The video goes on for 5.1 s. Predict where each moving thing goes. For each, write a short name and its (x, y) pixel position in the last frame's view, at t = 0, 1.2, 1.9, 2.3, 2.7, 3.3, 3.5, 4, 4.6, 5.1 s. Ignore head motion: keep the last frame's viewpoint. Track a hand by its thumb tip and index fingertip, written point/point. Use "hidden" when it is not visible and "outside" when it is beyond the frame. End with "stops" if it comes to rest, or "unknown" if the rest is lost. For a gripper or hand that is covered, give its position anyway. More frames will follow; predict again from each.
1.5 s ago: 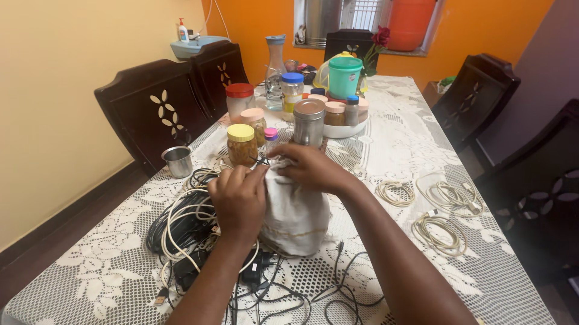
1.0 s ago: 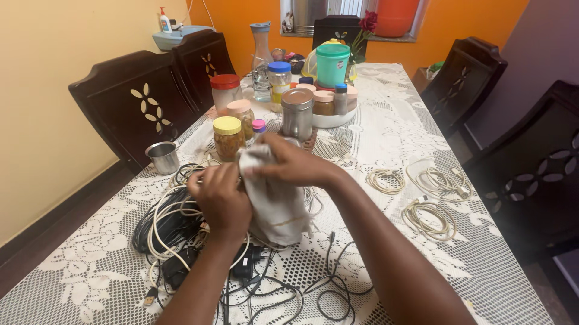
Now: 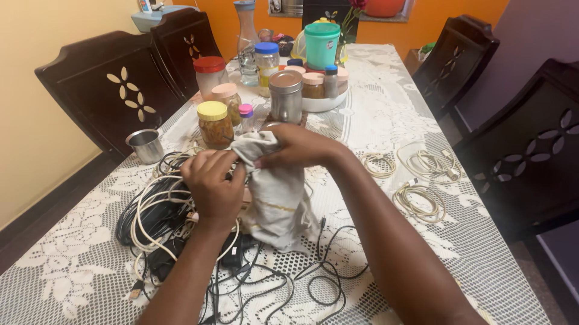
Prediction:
light grey cloth with gold stripe: (274, 191) (280, 192) (259, 188) (262, 189) (272, 180) (331, 131) (316, 149) (322, 228) (304, 238) (304, 238)
white USB cable: hidden hidden hidden hidden hidden hidden (232, 230) (224, 232) (102, 119) (285, 114)
left hand: (241, 163)/(237, 155) (245, 164)/(244, 154) (254, 170)/(243, 155) (238, 159)/(229, 150) (233, 151)/(225, 147) (296, 212)/(295, 190) (184, 198)/(187, 197) (148, 189)/(146, 188) (77, 160)/(89, 159) (162, 174)/(172, 174)
right hand: (256, 169)/(255, 153) (262, 161)/(270, 160) (242, 131)/(254, 107) (247, 151)/(248, 150) (267, 133)/(266, 137) (356, 79)/(344, 80) (337, 77)/(324, 81) (308, 202)/(298, 188) (244, 255)/(231, 218) (293, 115)/(291, 110)

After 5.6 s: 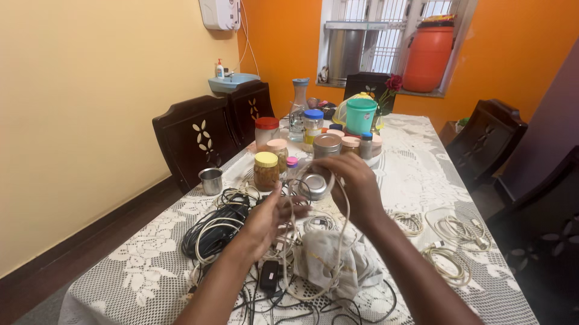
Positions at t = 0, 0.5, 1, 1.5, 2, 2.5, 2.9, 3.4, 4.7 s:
white USB cable: (344, 197) (293, 211) (315, 185) (308, 214) (302, 227) (300, 230) (300, 231) (299, 233) (302, 226)
left hand: (277, 185)/(301, 201) (300, 179)/(310, 192) (303, 163)/(304, 165) (305, 211)/(307, 200) (308, 214)/(305, 209) (308, 213)/(306, 208) (307, 215)/(307, 209) (301, 219)/(305, 213) (303, 222)/(303, 209)
right hand: (322, 173)/(314, 162) (307, 229)/(294, 210) (327, 198)/(319, 191) (313, 218)/(312, 210) (316, 216)/(314, 208) (318, 215)/(315, 209) (317, 217)/(315, 212) (314, 221)/(312, 215) (316, 224)/(313, 217)

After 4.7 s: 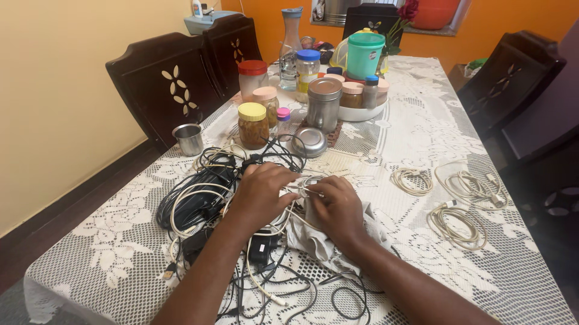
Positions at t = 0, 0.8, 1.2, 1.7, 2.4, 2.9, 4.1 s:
white USB cable: (297, 200) (299, 197) (298, 200) (294, 214) (302, 221) (300, 220) (297, 218)
left hand: (297, 196)/(297, 181) (280, 177)/(281, 172) (284, 180)/(282, 169) (294, 188)/(292, 187) (296, 188)/(295, 180) (296, 192)/(294, 188) (296, 190)/(292, 186)
right hand: (312, 197)/(310, 189) (322, 181)/(316, 178) (309, 195)/(310, 185) (308, 196)/(309, 184) (318, 188)/(313, 187) (318, 193)/(314, 193) (314, 189)/(314, 184)

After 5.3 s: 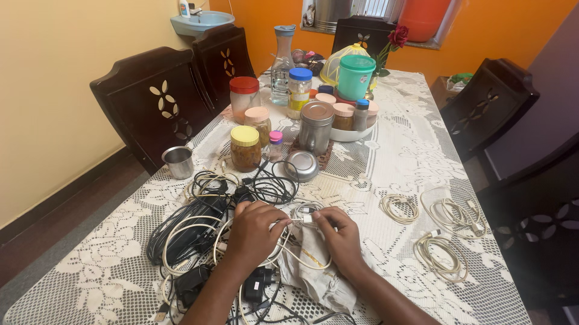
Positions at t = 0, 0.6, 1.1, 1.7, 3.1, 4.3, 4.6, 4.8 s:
white USB cable: (297, 255) (295, 255) (296, 255) (295, 256) (293, 256) (311, 230) (308, 252) (293, 238)
left hand: (288, 222)/(285, 221) (290, 221)/(287, 217) (292, 226)/(287, 223) (291, 225)/(289, 216) (289, 226)/(290, 219) (308, 235)/(307, 209) (298, 231)/(297, 226) (279, 222)/(283, 219)
right hand: (316, 215)/(312, 217) (310, 225)/(308, 214) (307, 227)/(308, 214) (313, 222)/(309, 217) (309, 224)/(306, 227) (293, 243)/(279, 260) (296, 211)/(291, 208) (295, 211)/(296, 213)

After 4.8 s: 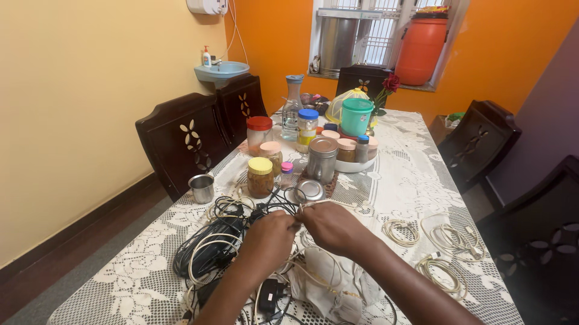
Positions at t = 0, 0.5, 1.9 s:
white USB cable: (303, 242) (299, 216) (293, 222)
left hand: (292, 229)/(295, 227) (293, 183)/(286, 179) (257, 199)/(273, 186)
right hand: (305, 219)/(306, 221) (317, 261)/(338, 272) (306, 236)/(321, 257)

